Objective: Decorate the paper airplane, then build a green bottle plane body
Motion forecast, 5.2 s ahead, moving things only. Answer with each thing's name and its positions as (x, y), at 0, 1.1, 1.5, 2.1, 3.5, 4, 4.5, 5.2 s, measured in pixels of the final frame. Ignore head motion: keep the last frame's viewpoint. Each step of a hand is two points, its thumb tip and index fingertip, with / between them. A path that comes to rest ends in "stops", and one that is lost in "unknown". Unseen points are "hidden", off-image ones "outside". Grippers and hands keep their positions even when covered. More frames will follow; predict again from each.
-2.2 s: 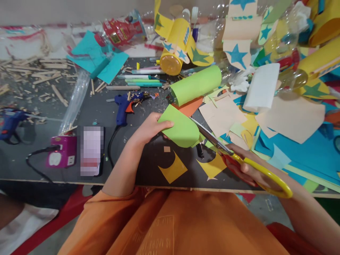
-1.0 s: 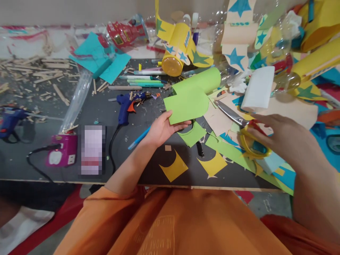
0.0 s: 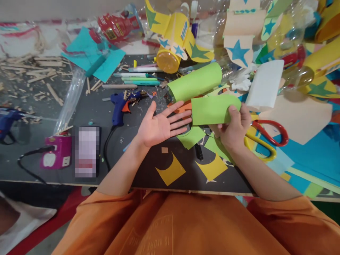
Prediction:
rounded green paper piece: (215, 110) (211, 113) (189, 128) (198, 128) (189, 132) (187, 137) (186, 144) (184, 143)
left hand: (158, 98)/(184, 103) (160, 100)/(186, 107) (184, 127)/(192, 114) (185, 129)/(180, 124) (187, 130)/(182, 118) (184, 125)/(183, 127) (187, 129)/(185, 134) (183, 124)/(178, 127)
right hand: (229, 105)/(228, 111) (214, 112)/(221, 116) (181, 143)/(197, 145) (222, 109)/(223, 111) (194, 133)/(192, 124) (192, 131)/(189, 128) (190, 130)/(191, 134) (202, 128)/(197, 131)

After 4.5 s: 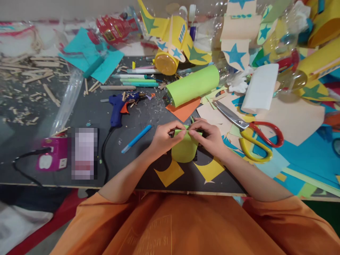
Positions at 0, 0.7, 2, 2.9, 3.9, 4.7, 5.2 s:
rounded green paper piece: (185, 145) (183, 145) (180, 133) (183, 119) (180, 115) stops
black marker: (194, 155) (194, 155) (194, 155) (194, 155) (205, 147) (209, 138) (209, 138)
green paper offcut: (190, 140) (190, 140) (190, 140) hidden (203, 115) (208, 108) (208, 108)
left hand: (185, 131)/(184, 136) (182, 125)/(176, 129) (172, 116)/(169, 115) (176, 121)/(166, 116) (175, 127)/(179, 117) (176, 129)/(179, 118) (176, 131)/(179, 116)
right hand: (188, 132)/(189, 135) (200, 130)/(195, 132) (200, 126)/(194, 119) (192, 133)/(194, 131) (203, 134)/(198, 125) (255, 144)/(252, 125) unknown

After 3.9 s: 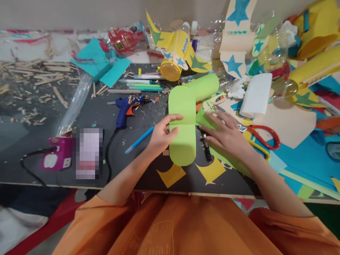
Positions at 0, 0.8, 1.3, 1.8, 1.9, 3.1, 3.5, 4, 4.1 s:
red and yellow handled scissors: (245, 130) (245, 130) (246, 135) (247, 140) (247, 142) (226, 137) (226, 136) (223, 136) (223, 136)
black marker: (206, 147) (213, 145) stops
green paper offcut: (205, 117) (208, 111) stops
left hand: (178, 128)/(182, 119) (179, 130)/(181, 120) (178, 132)/(182, 119) (179, 133)/(182, 118) (179, 133)/(182, 118) (185, 137)/(187, 120) stops
right hand: (204, 136)/(199, 127) (253, 146)/(250, 128) unknown

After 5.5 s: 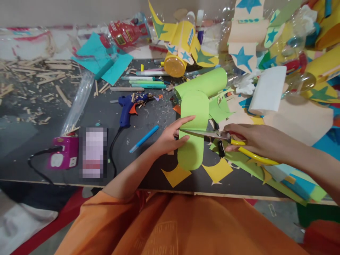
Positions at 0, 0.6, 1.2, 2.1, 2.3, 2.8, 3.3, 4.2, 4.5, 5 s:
red and yellow handled scissors: (226, 137) (260, 134) (268, 128) stops
rounded green paper piece: (194, 113) (184, 103) (160, 93) (157, 95) (158, 94) (169, 105) (184, 120) stops
rounded green paper piece: hidden (180, 125) (180, 125) (180, 125) (180, 125) (180, 125) (180, 125) (195, 139) (197, 139) (198, 138)
bottle wrapped in green paper: (205, 83) (205, 83) (205, 83) (197, 115) (203, 112) (207, 105) (228, 82) (242, 82) stops
black marker: (220, 145) (220, 145) (220, 145) (220, 145) (220, 145) (220, 145) (220, 145) (220, 145) (235, 124) hidden
long green paper strip: (243, 162) (243, 162) (243, 162) (243, 162) (243, 162) (243, 162) (243, 162) (221, 145) (234, 153) (234, 155)
left hand: (191, 136)/(195, 118) (185, 126)/(188, 115) (160, 112)/(164, 107) (161, 117)/(161, 100) (164, 116)/(163, 100) (167, 112)/(166, 110) (175, 123)/(181, 119) (197, 146)/(203, 138) stops
right hand: (223, 146)/(225, 138) (256, 141)/(260, 132) (239, 111)/(237, 106) (210, 123)/(192, 117) (217, 121)/(200, 111) (204, 134)/(203, 116) (235, 110)/(242, 109) (216, 148)/(218, 146) (227, 138)/(226, 137) (236, 124)/(233, 114)

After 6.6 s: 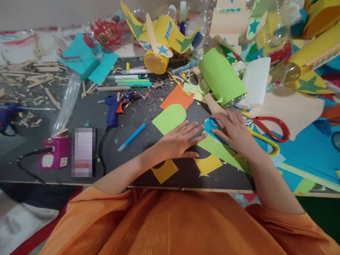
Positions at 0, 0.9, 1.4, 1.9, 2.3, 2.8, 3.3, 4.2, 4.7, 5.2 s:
large blue paper sheet: (214, 127) (216, 130) (217, 133) (216, 129) (216, 135) (213, 139) (210, 138) (175, 143) (153, 147) (155, 149)
beige paper piece: (215, 106) (215, 103) (216, 106) (223, 105) (225, 105) (225, 105) (230, 104) (220, 119) (220, 119) hidden
left hand: (199, 157)/(207, 135) (212, 122)/(212, 114) (214, 125)/(213, 124) (207, 126)/(206, 126) (196, 134)/(194, 135) (197, 132)/(204, 127) (187, 135)/(195, 120) (138, 145)/(138, 130) (112, 152)/(112, 138) unknown
right hand: (211, 130)/(209, 118) (215, 128)/(210, 118) (222, 131)/(210, 119) (216, 133)/(217, 114) (220, 130)/(219, 112) (218, 130)/(220, 114) (222, 128)/(221, 112) (192, 152)/(185, 144) (188, 124)/(188, 107) (208, 128)/(205, 123)

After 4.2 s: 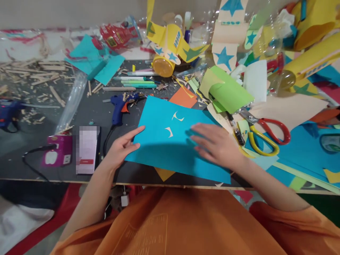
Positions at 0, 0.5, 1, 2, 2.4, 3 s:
large blue paper sheet: (178, 142) (157, 146) (159, 146) (204, 147) (197, 143) (229, 147)
yellow paper scrap: (165, 174) (165, 174) (165, 174) (165, 174) (165, 174) (178, 166)
left hand: (143, 143)/(142, 129) (118, 149)/(117, 136) unknown
right hand: (195, 150)/(188, 142) (190, 124)/(190, 108) (210, 127)/(207, 123) (224, 131)/(218, 119) (208, 126)/(208, 116) (246, 137)/(248, 138)

